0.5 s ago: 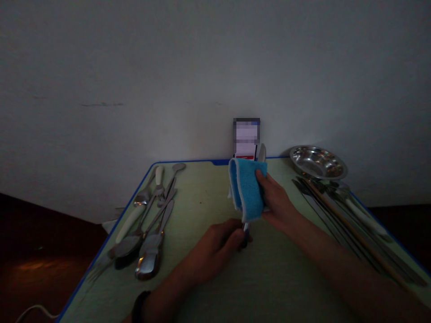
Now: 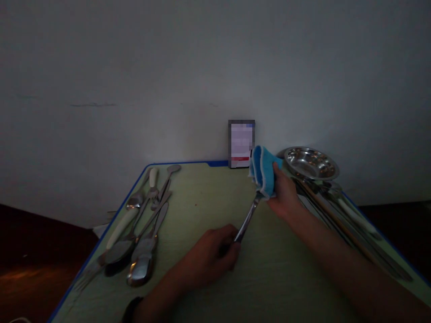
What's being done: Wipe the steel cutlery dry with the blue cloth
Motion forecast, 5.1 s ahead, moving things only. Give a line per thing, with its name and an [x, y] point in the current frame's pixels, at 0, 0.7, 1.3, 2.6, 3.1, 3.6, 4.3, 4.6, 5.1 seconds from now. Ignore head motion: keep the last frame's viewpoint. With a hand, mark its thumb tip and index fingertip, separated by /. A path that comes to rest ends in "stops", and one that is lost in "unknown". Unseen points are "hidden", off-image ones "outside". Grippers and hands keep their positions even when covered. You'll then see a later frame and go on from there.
blue cloth: [264, 170] [294, 151] [268, 168] [217, 248] [232, 237] [215, 212] [205, 218] stops
steel table knife: [256, 202] [248, 194] [230, 173] [193, 154] [243, 184] [292, 217] [320, 228] stops
left hand: [240, 246]/[238, 255] [216, 214]/[222, 220] [207, 207]/[213, 211] [178, 198]/[187, 196] [214, 213]/[220, 216] [237, 246]/[240, 219] [309, 221]/[292, 189] [313, 223]/[297, 189] [317, 223]/[298, 189]
right hand: [273, 162]/[263, 164] [303, 148]/[290, 146] [275, 159]/[268, 159] [229, 220]/[220, 205] [238, 190]/[231, 186] [280, 209]/[277, 210] [318, 197]/[315, 196] [313, 204]/[305, 189] [310, 203]/[298, 187]

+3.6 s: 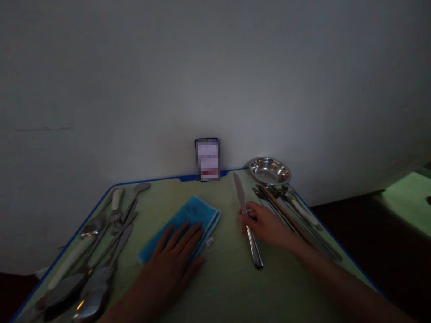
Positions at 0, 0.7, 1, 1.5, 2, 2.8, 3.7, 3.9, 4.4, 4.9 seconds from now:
blue cloth: [183, 228] [173, 236] [173, 236] [173, 236] [173, 236] [173, 236] [173, 236] [173, 236] [173, 236] [176, 246]
steel table knife: [247, 222] [274, 229] [274, 229] [277, 229] [277, 229] [273, 227] stops
left hand: [203, 259]/[208, 231] [269, 224]/[256, 196] [272, 225]/[260, 196] [276, 224]/[261, 196] [276, 222]/[263, 195] [277, 223]/[270, 200] [277, 223]/[273, 201] unknown
right hand: [241, 216]/[240, 217] [275, 201]/[273, 200] [272, 208]/[266, 195] [271, 207]/[261, 194] [272, 206]/[263, 194] [280, 207]/[272, 190] [278, 203]/[271, 188] [278, 203]/[271, 190] [268, 200]/[261, 192] [185, 247]/[182, 224]

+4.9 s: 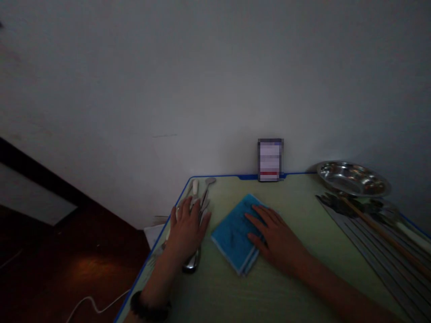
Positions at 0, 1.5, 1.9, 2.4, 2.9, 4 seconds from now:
blue cloth: [241, 233] [241, 235] [241, 235] [241, 235] [254, 221] [279, 198]
steel spoon: hidden [187, 222] [182, 236] [197, 243] [201, 230] [274, 223]
left hand: [207, 214]/[202, 202] [197, 203]/[199, 211] [200, 206]/[198, 218] [216, 219]/[216, 232] [201, 199]/[206, 203] [257, 232]/[267, 239]
right hand: [252, 237]/[247, 215] [252, 236]/[248, 217] [252, 236]/[248, 217] [252, 236]/[247, 217] [258, 227]/[263, 210] [302, 216]/[290, 204]

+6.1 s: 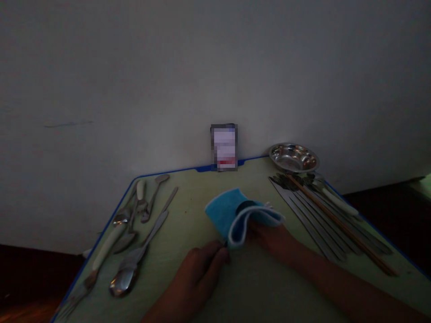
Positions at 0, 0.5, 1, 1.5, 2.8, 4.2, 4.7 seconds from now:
blue cloth: hidden [226, 201] [217, 207] [221, 198] [220, 198] [227, 193] [235, 186]
steel spoon: [234, 233] [224, 224] [217, 211] [221, 222] [219, 221] [215, 210] [225, 215]
left hand: [227, 252]/[229, 267] [224, 239]/[227, 249] [214, 229]/[217, 240] [220, 238]/[225, 248] [218, 234]/[222, 247] [212, 229]/[216, 240] [220, 239]/[217, 252]

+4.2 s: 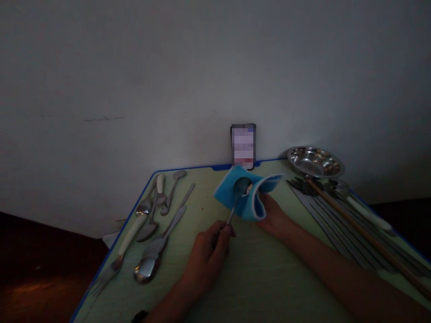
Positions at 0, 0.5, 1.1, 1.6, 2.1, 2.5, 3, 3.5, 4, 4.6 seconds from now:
blue cloth: [246, 193] [253, 186] [251, 191] [244, 194] [247, 207] [237, 230] [243, 233] [250, 228] [251, 187] [241, 182]
steel spoon: [234, 209] [243, 214] [242, 218] [241, 220] [250, 209] [236, 221] [220, 213] [230, 215] [253, 202] [244, 197]
left hand: [231, 227]/[234, 238] [238, 238]/[234, 250] [241, 242]/[235, 258] [240, 241]/[236, 256] [209, 211]/[212, 224] [211, 214]/[211, 226] [191, 206]/[196, 219] [200, 206]/[201, 193] [229, 220]/[234, 227] [246, 215]/[239, 234]
right hand: [250, 190]/[243, 191] [255, 182]/[253, 182] [252, 186]/[250, 187] [247, 190]/[243, 190] [245, 200]/[243, 203] [233, 225]/[228, 222] [238, 231]/[234, 232] [240, 224]/[235, 224] [250, 181]/[247, 185] [245, 176]/[241, 177]

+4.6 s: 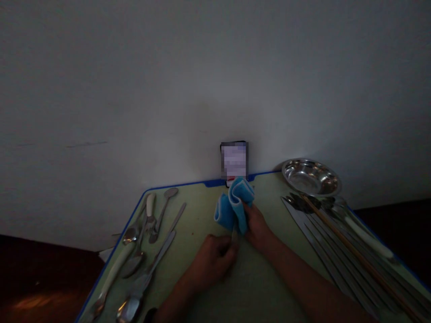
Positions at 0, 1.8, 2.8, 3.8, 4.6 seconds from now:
blue cloth: [234, 205] [243, 199] [241, 198] [252, 198] [242, 197]
left hand: [239, 244]/[231, 268] [222, 233]/[221, 252] [228, 230]/[222, 248] [235, 236]/[227, 255] [227, 235]/[219, 256]
right hand: [238, 199]/[234, 199] [243, 194]/[240, 194] [239, 196]/[238, 193] [252, 188]/[244, 189] [242, 195]/[241, 192]

